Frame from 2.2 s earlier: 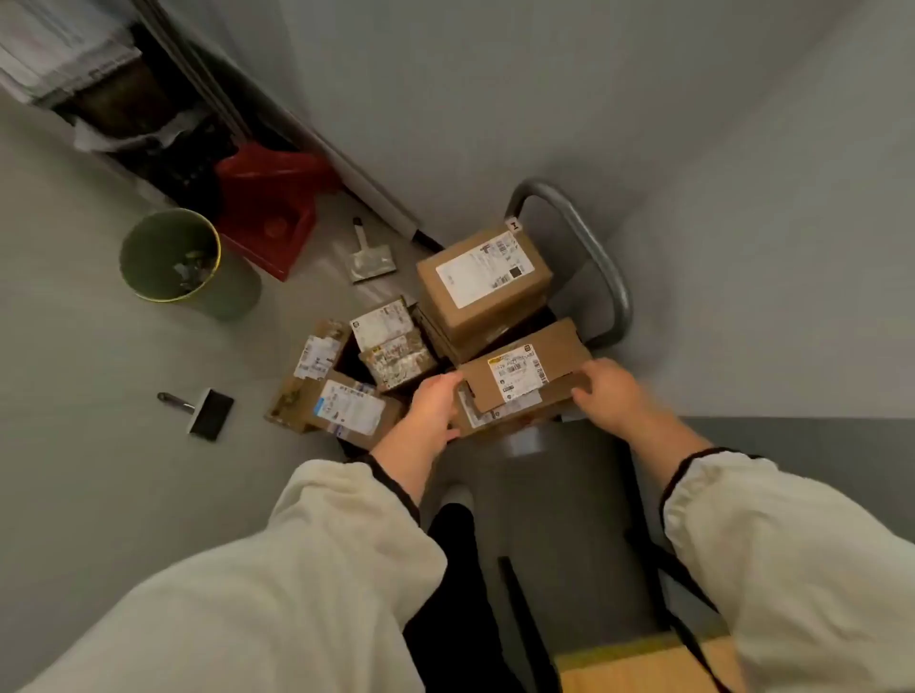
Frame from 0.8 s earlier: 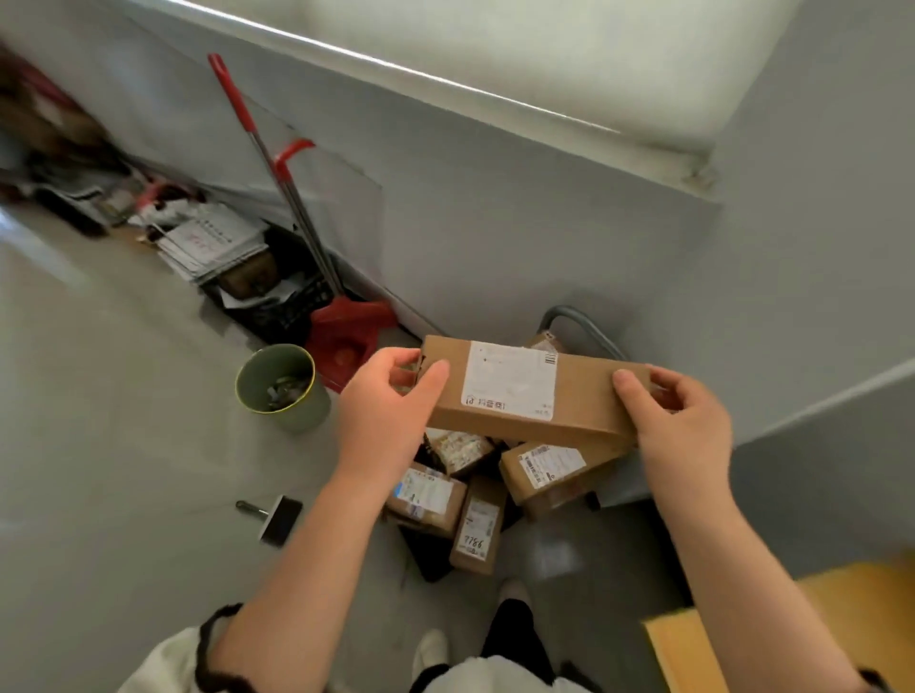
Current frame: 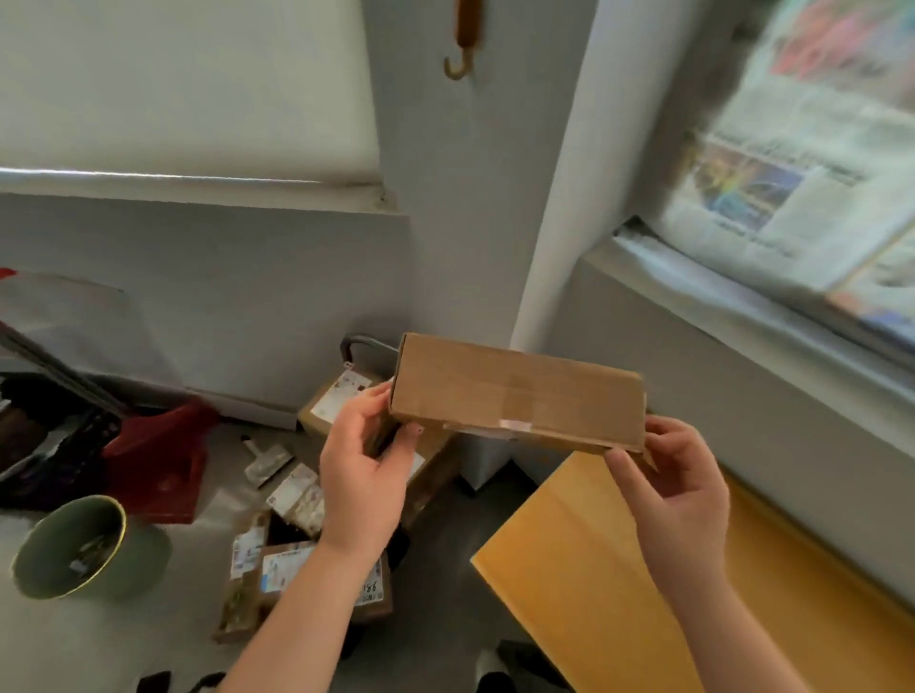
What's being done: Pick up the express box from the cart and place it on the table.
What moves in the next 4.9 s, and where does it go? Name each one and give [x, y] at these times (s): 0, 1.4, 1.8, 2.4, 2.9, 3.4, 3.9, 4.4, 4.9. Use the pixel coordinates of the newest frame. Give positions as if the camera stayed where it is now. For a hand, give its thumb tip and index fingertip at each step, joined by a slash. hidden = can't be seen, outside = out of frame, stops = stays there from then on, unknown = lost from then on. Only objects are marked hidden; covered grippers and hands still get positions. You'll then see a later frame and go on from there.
slim cardboard box with yellow-marked label: [518, 393] [677, 436] [679, 436] [670, 432] stops
wide cardboard box with large white label: [340, 400] [340, 400] [340, 400] [340, 400] [339, 399] [334, 389] [332, 312] [446, 376] [553, 323]
left hand: [414, 421]/[401, 385] [633, 417]/[624, 386] [634, 415]/[619, 381] [348, 432]/[338, 431] [329, 429]/[306, 425] [321, 423]/[303, 414] [291, 380]/[274, 351] [383, 444]/[354, 408] [462, 321]/[440, 306]
right hand: [604, 451]/[630, 451] [720, 479]/[744, 472] [721, 479]/[741, 474] [463, 402]/[461, 402] [369, 380]/[381, 371] [364, 383]/[367, 367] [391, 317]/[399, 294] [498, 437]/[517, 385] [628, 367]/[650, 307]

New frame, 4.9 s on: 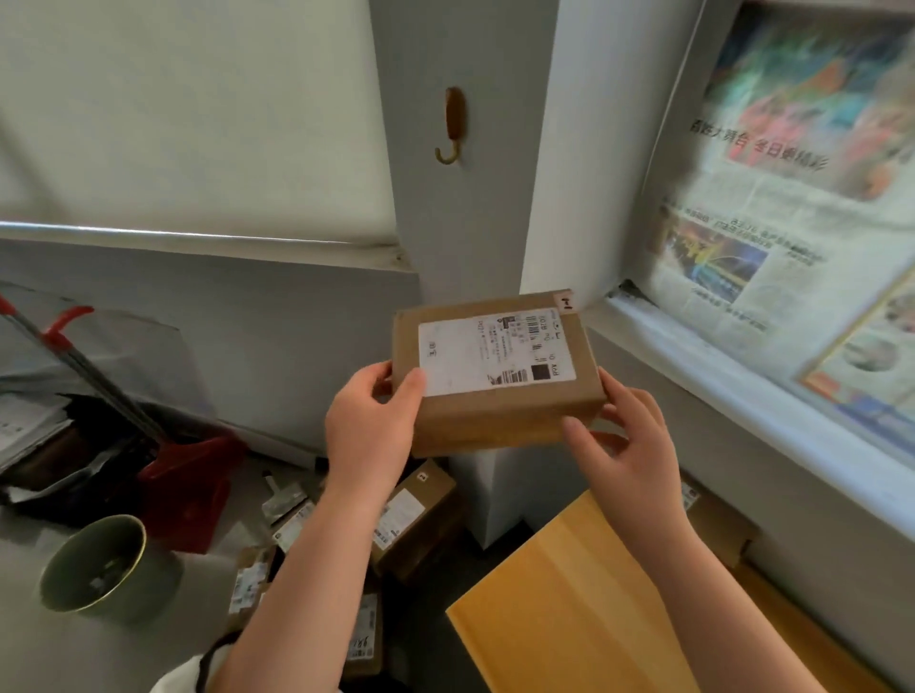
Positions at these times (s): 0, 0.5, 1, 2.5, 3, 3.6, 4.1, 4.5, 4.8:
wide cardboard box with large white label: [497, 372] [553, 445] [615, 300] [576, 328] [604, 385] [631, 394] [618, 541] [797, 592] [887, 650]
left hand: [416, 365]/[403, 351] [476, 366]/[466, 423] [567, 348]/[529, 279] [424, 331]/[470, 328] [474, 400]/[501, 394] [542, 407]/[542, 372] [578, 478]/[566, 471] [733, 544]/[714, 501] [805, 614]/[797, 548]
right hand: [564, 416]/[589, 362] [637, 406]/[639, 392] [698, 393]/[706, 362] [676, 441]/[700, 377] [726, 419]/[699, 430] [765, 447]/[700, 430] [687, 598]/[700, 561] [878, 672]/[909, 646] outside

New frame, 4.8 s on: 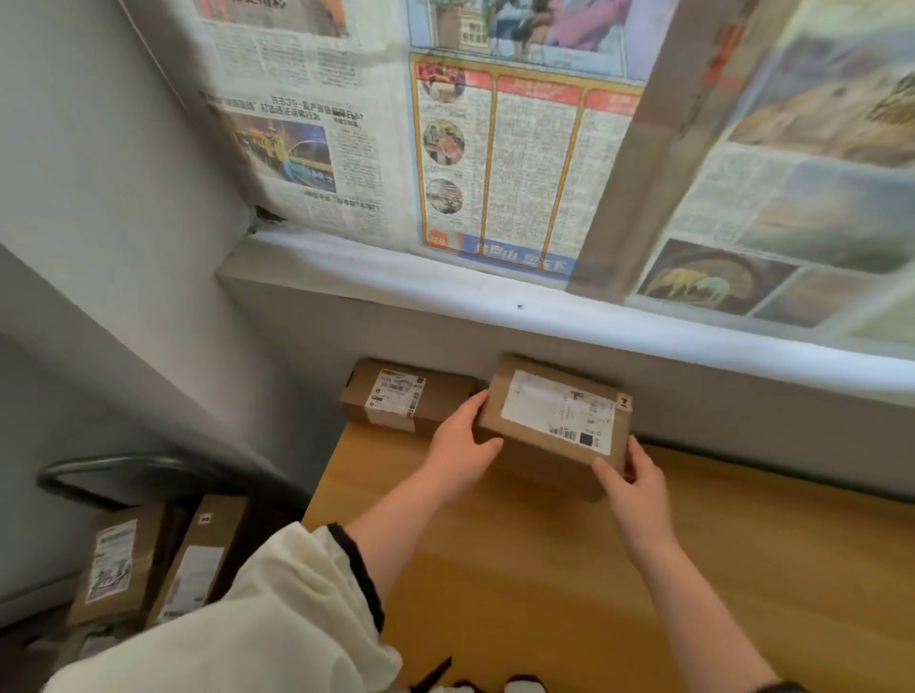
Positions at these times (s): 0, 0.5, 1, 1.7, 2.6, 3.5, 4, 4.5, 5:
slim cardboard box with yellow-marked label: [407, 397] [407, 397] [407, 397] [412, 397] [428, 404] stops
wide cardboard box with large white label: [558, 421] [535, 422] [537, 422] [528, 419] hidden hidden hidden [534, 421] [534, 421]
long cardboard box with barcode label: [197, 564] [197, 564] [197, 564] [197, 564] [197, 564] [179, 576] outside outside [34, 402]
left hand: [500, 438]/[483, 387] [483, 438]/[475, 404] [484, 435]/[478, 402] [378, 402]/[366, 393] [86, 574]/[88, 570] [124, 629]/[138, 628] outside outside outside
right hand: [595, 457]/[624, 427] [574, 462]/[601, 430] [574, 462]/[605, 425] [570, 455]/[570, 410] [214, 515]/[205, 500] [210, 536]/[224, 518] [102, 487]/[121, 452] [152, 431]/[139, 369] [300, 414]/[296, 399]

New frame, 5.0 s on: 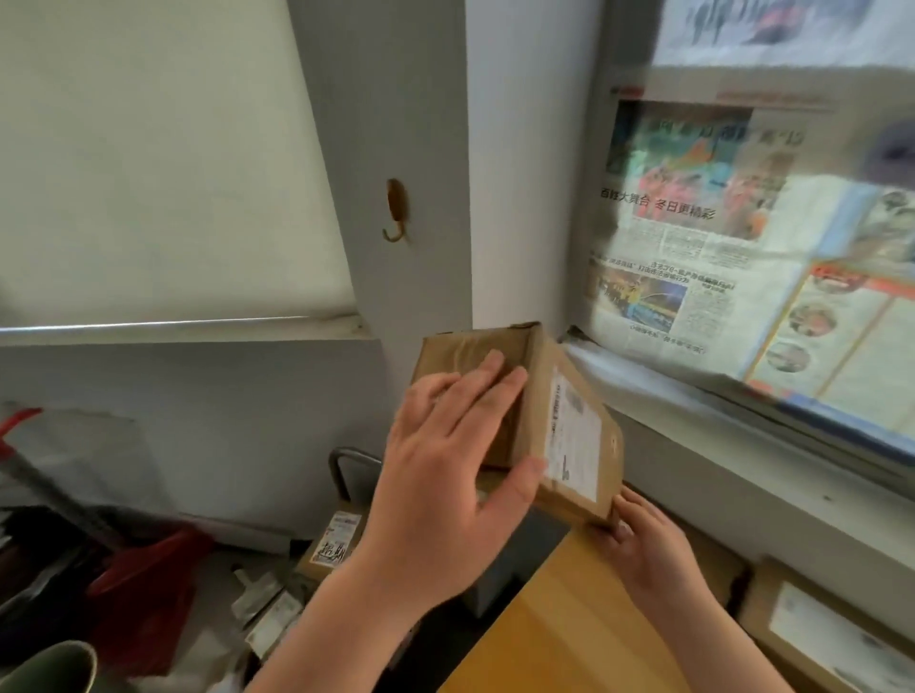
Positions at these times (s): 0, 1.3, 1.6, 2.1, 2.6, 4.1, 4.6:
long cardboard box with barcode label: [522, 421] [510, 383] [543, 403] [649, 476] [673, 636] outside outside
left hand: [539, 452]/[524, 366] [358, 430]/[341, 385] [393, 456]/[385, 411] [503, 472]/[501, 427] [586, 545]/[573, 515] outside outside
right hand: [613, 502]/[603, 487] [673, 410]/[628, 426] [687, 426]/[663, 411] [789, 545]/[752, 531] outside outside outside

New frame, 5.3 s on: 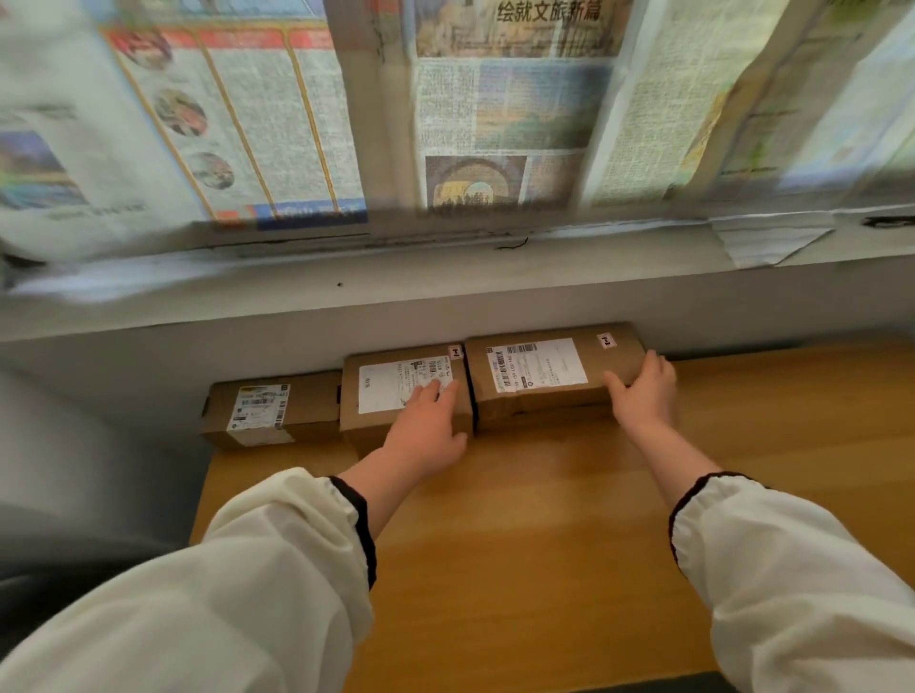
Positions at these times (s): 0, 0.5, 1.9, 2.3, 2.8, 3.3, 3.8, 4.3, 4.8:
left hand: [463, 428]/[454, 370] [134, 549]/[86, 509] outside outside outside unknown
right hand: [608, 373]/[650, 351] [220, 500]/[208, 459] outside outside outside unknown

